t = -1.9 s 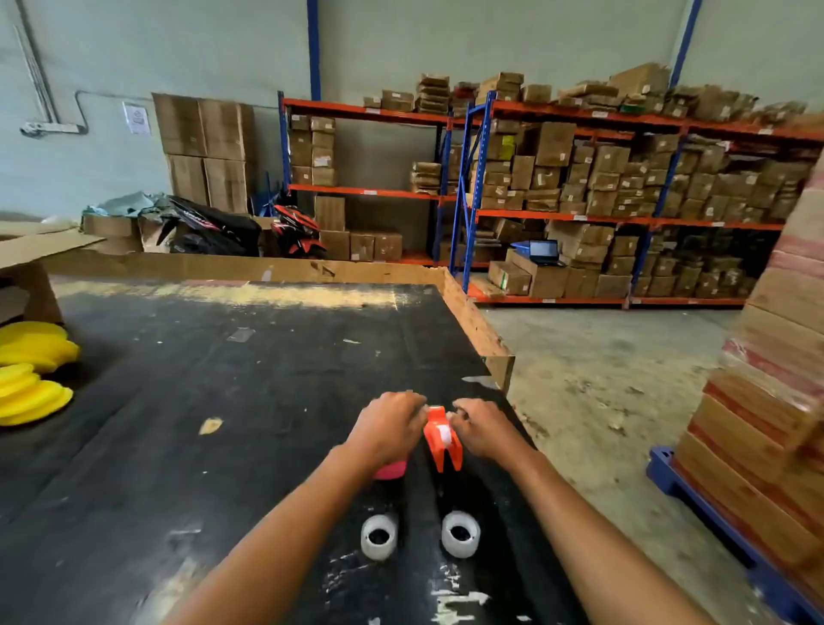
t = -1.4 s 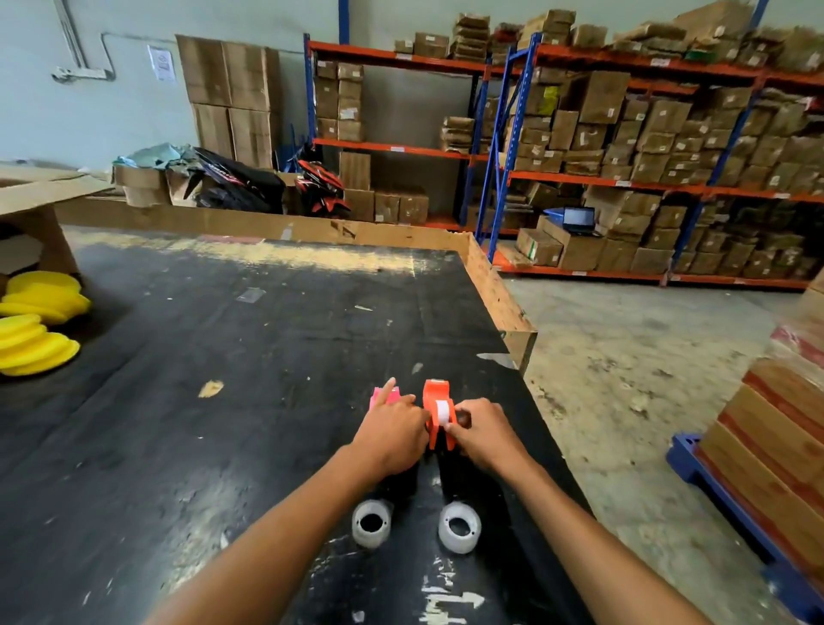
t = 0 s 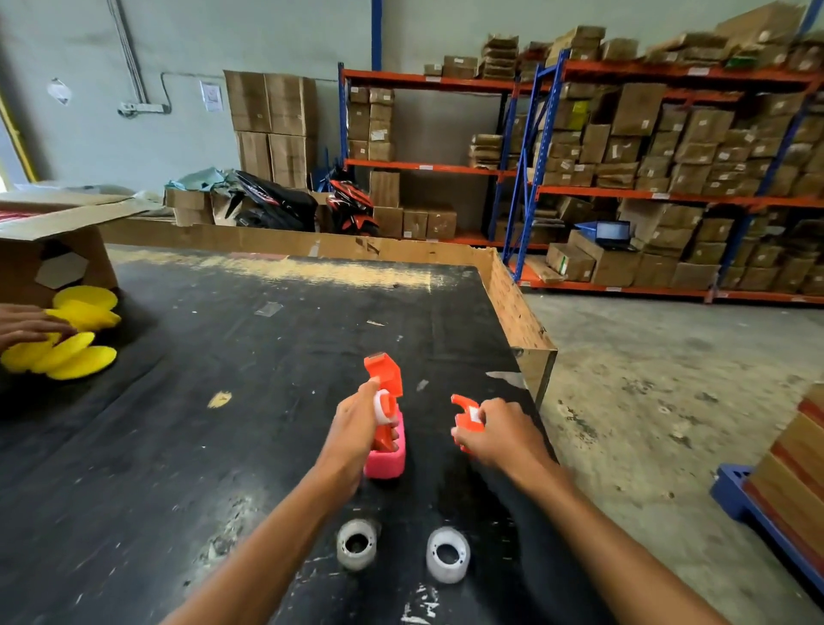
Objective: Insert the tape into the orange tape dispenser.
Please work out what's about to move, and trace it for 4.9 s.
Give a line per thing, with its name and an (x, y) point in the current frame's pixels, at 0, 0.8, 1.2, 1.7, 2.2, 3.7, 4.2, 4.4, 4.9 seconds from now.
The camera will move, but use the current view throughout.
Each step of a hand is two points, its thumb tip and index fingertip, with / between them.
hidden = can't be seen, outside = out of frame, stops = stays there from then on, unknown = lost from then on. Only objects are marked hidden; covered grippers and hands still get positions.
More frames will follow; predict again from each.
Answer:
orange tape dispenser body: (385, 397) (407, 422) (435, 445) (402, 442) (412, 441) (402, 440) (403, 429) (401, 425) (415, 405)
orange dispenser side cover: (467, 419) (479, 481) (479, 481) (479, 481) (479, 481) (451, 418) (428, 435) (424, 437) (431, 424)
clear tape roll: (447, 554) (447, 554) (447, 554) (443, 538) (430, 448) (407, 447) (403, 437) (401, 438) (413, 424)
white empty tape core: (382, 406) (456, 448) (505, 562) (507, 565) stops
left hand: (381, 382)/(398, 405) (411, 396)/(429, 420) (436, 418)/(454, 447) (401, 415)/(421, 450) (408, 410)/(431, 458) (399, 418)/(424, 453) (383, 407)/(430, 441) (381, 411)/(423, 445) (399, 395)/(445, 410)
right hand: (456, 426)/(473, 427) (442, 458)/(446, 439) (497, 578)/(497, 534) (431, 555)/(442, 534) (427, 472)/(431, 423) (437, 415)/(444, 403) (414, 435)/(422, 409) (410, 440)/(419, 409) (422, 421)/(427, 391)

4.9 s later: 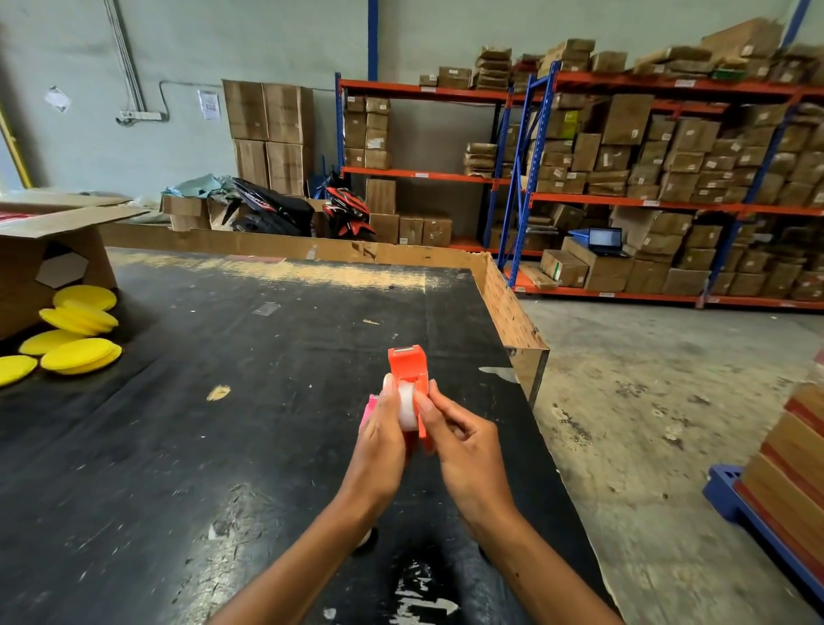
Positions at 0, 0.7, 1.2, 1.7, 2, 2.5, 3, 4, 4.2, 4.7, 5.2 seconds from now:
orange tape dispenser body: (408, 387) (419, 390) (414, 396) (425, 414) (435, 418) (441, 419) (431, 418) (440, 413) (457, 413) (454, 411) (453, 420)
orange dispenser side cover: (422, 397) (429, 403) (425, 409) (436, 421) (446, 422) (451, 425) (441, 423) (450, 419) (468, 421) (467, 419) (462, 429)
clear tape roll: (407, 406) (415, 407) (411, 412) (423, 421) (428, 427) (433, 428) (424, 427) (440, 416) (460, 420) stops
left hand: (393, 377)/(438, 393) (405, 377)/(442, 380) (400, 380)/(436, 380) (417, 387)/(437, 396) (420, 392)/(440, 414) (425, 399)/(446, 408) (415, 396)/(437, 414) (428, 392)/(434, 407) (445, 410)/(454, 418) (441, 418)/(452, 417) (437, 435)/(459, 446)
right hand: (415, 400)/(420, 373) (412, 382)/(409, 377) (412, 388)/(410, 391) (430, 374)/(423, 346) (447, 354)/(441, 335) (451, 372)/(449, 372) (449, 369)/(442, 387) (457, 398)/(446, 420) (468, 410)/(456, 417) (466, 408)/(461, 426) (464, 414)/(461, 436)

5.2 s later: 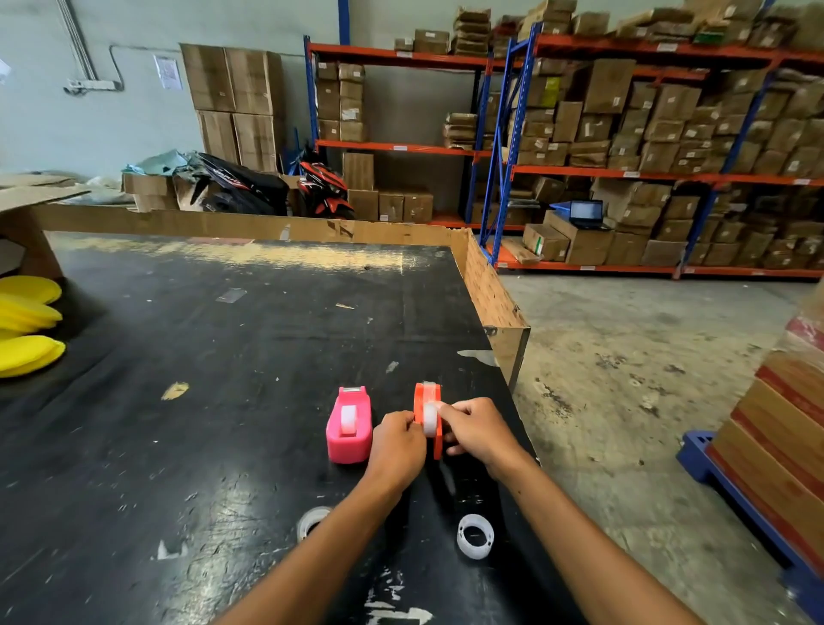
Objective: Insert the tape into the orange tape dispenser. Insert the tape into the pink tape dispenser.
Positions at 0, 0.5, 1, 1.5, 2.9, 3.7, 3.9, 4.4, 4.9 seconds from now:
orange tape dispenser body: (426, 415) (401, 403) stops
pink tape dispenser: (349, 425) (349, 425) (292, 415) (266, 399) (307, 417) (292, 422) stops
white empty tape core: (348, 419) (348, 419) (338, 410) (324, 398) (351, 395) (332, 379) (325, 384) (320, 404) (388, 531)
small clear plastic spindle: hidden hidden hidden hidden (354, 394) (332, 379) (323, 384) (305, 412) (309, 437)
left hand: (411, 428)/(435, 439) (330, 395)/(340, 383) (314, 403)/(330, 419) (316, 381)/(328, 366) (319, 377)/(331, 394) (322, 368)/(339, 370) (313, 369)/(334, 376) (307, 390)/(319, 409) (308, 429)/(313, 425)
right hand: (440, 405)/(437, 428) (384, 381)/(380, 389) (327, 433)/(362, 393) (320, 413)/(329, 391) (340, 411)/(346, 395) (322, 392)/(337, 366) (315, 403)/(329, 372) (302, 419)/(315, 390) (389, 528)/(393, 522)

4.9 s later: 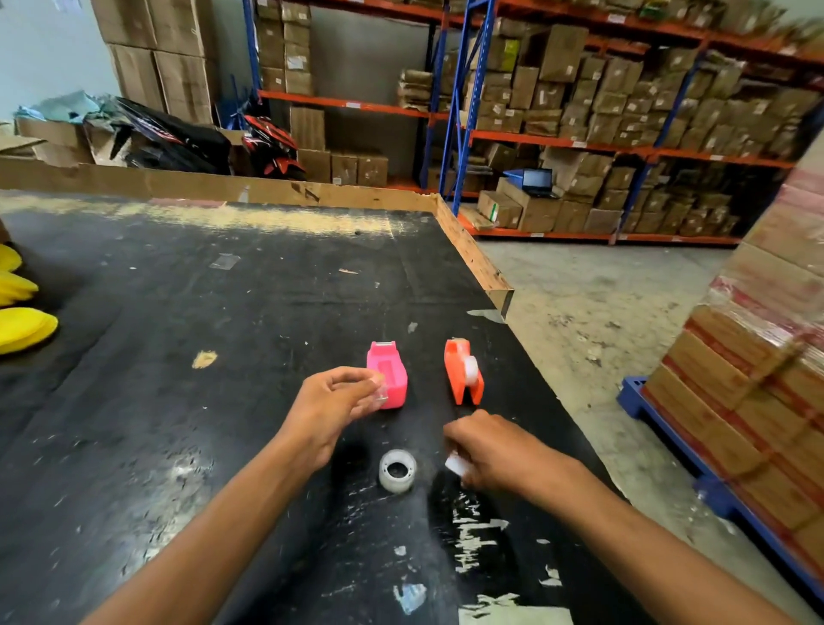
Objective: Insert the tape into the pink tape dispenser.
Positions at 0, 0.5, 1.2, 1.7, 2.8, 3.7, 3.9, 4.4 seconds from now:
clear tape roll: (397, 470) (397, 470) (387, 403) (387, 384) (397, 365) (401, 347) (393, 353) (387, 360)
white empty tape core: (457, 464) (459, 483) stops
small clear plastic spindle: (380, 390) (368, 407) (367, 412) (397, 384) (404, 366) hidden hidden hidden
left hand: (379, 383)/(381, 380) (368, 399)/(369, 394) (361, 407)/(370, 400) (374, 379)/(379, 368) (401, 365)/(405, 353) (390, 385)/(388, 361) (392, 387)/(383, 363) (392, 388)/(373, 360)
right hand: (461, 461)/(464, 456) (400, 472)/(405, 435) (386, 428)/(380, 385) (385, 406)/(384, 358) (398, 376)/(387, 341) (391, 362)/(399, 337) (389, 368)/(391, 344) (384, 371)/(376, 348)

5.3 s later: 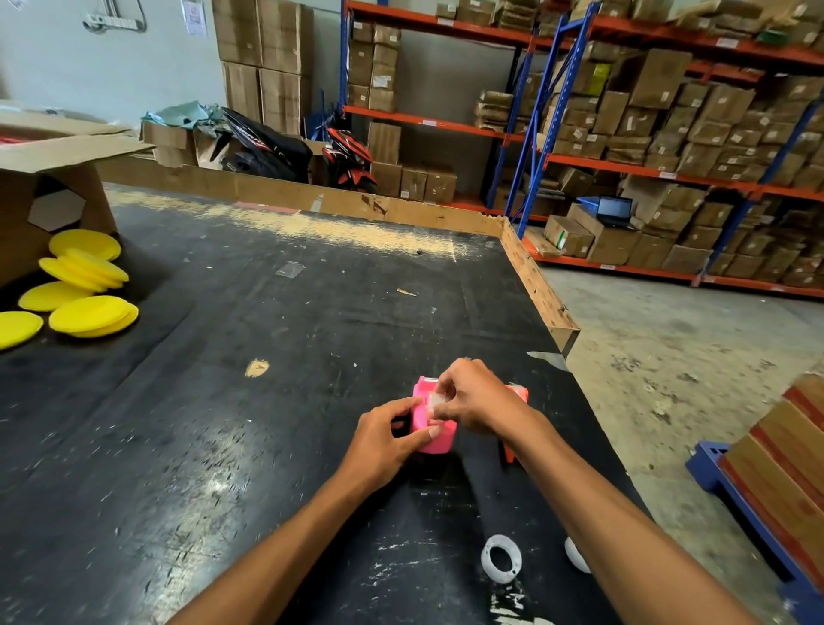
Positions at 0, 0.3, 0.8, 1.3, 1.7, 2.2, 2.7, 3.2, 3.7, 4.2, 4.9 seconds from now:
left hand: (440, 429)/(422, 394) (439, 430)/(432, 400) (439, 429)/(433, 400) (438, 429)/(436, 404) (439, 428)/(432, 403) (439, 429)/(426, 403) (442, 429)/(428, 391) (439, 430)/(428, 395) (439, 430)/(427, 395) (438, 428)/(425, 403) (439, 429)/(427, 406)
right hand: (432, 413)/(441, 407) (428, 398)/(436, 406) (426, 403)/(430, 407) (427, 400)/(432, 397) (424, 399)/(431, 398) (426, 404)/(431, 399) (446, 382)/(442, 390) (427, 395)/(428, 399) (429, 397)/(431, 397) (433, 370)/(432, 369) (432, 376)/(433, 382)

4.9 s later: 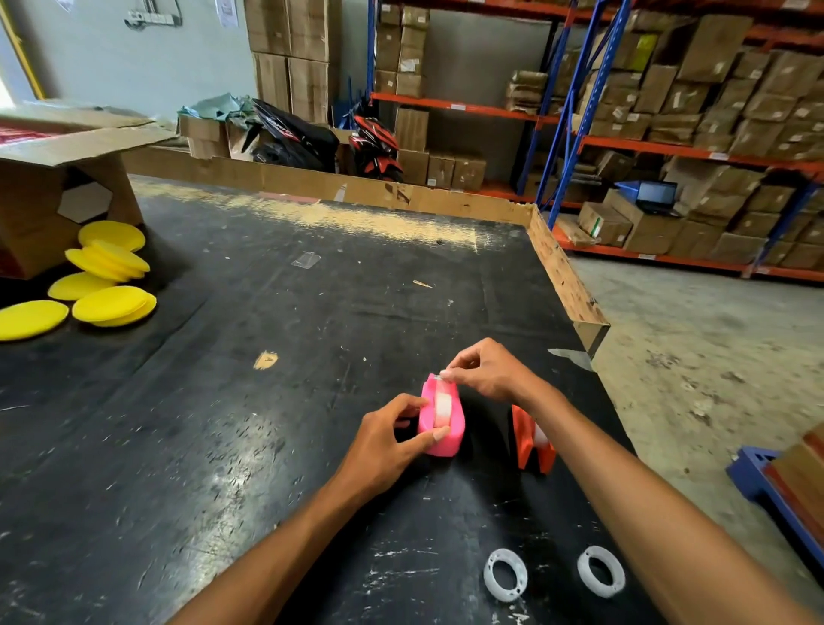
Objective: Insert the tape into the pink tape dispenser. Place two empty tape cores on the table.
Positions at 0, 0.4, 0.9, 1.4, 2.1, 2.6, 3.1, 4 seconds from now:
pink tape dispenser: (442, 416) (441, 418) (462, 421) (466, 423) (464, 413) stops
clear tape roll: (541, 434) (542, 429) (544, 424) (545, 418) (549, 428) stops
clear tape roll: (443, 408) (442, 411) (465, 415) stops
white empty tape core: (600, 571) (600, 571) (600, 571) (600, 571) (600, 571) (601, 573) (421, 460) (387, 441)
white empty tape core: (505, 575) (505, 575) (505, 575) (505, 575) (505, 575) (501, 572) (346, 452) (331, 433)
left hand: (446, 430)/(434, 405) (444, 431)/(433, 401) (466, 435)/(451, 400) (475, 443)/(458, 406) (509, 511)/(503, 473) (522, 601)/(525, 547) (362, 465)/(364, 430) (341, 450)/(345, 395)
right hand: (442, 374)/(443, 380) (462, 396)/(459, 400) (506, 395)/(503, 385) (524, 432)/(546, 408) (563, 475)/(570, 473) (590, 586)/(598, 557) (413, 474)/(423, 458) (377, 448)/(391, 416)

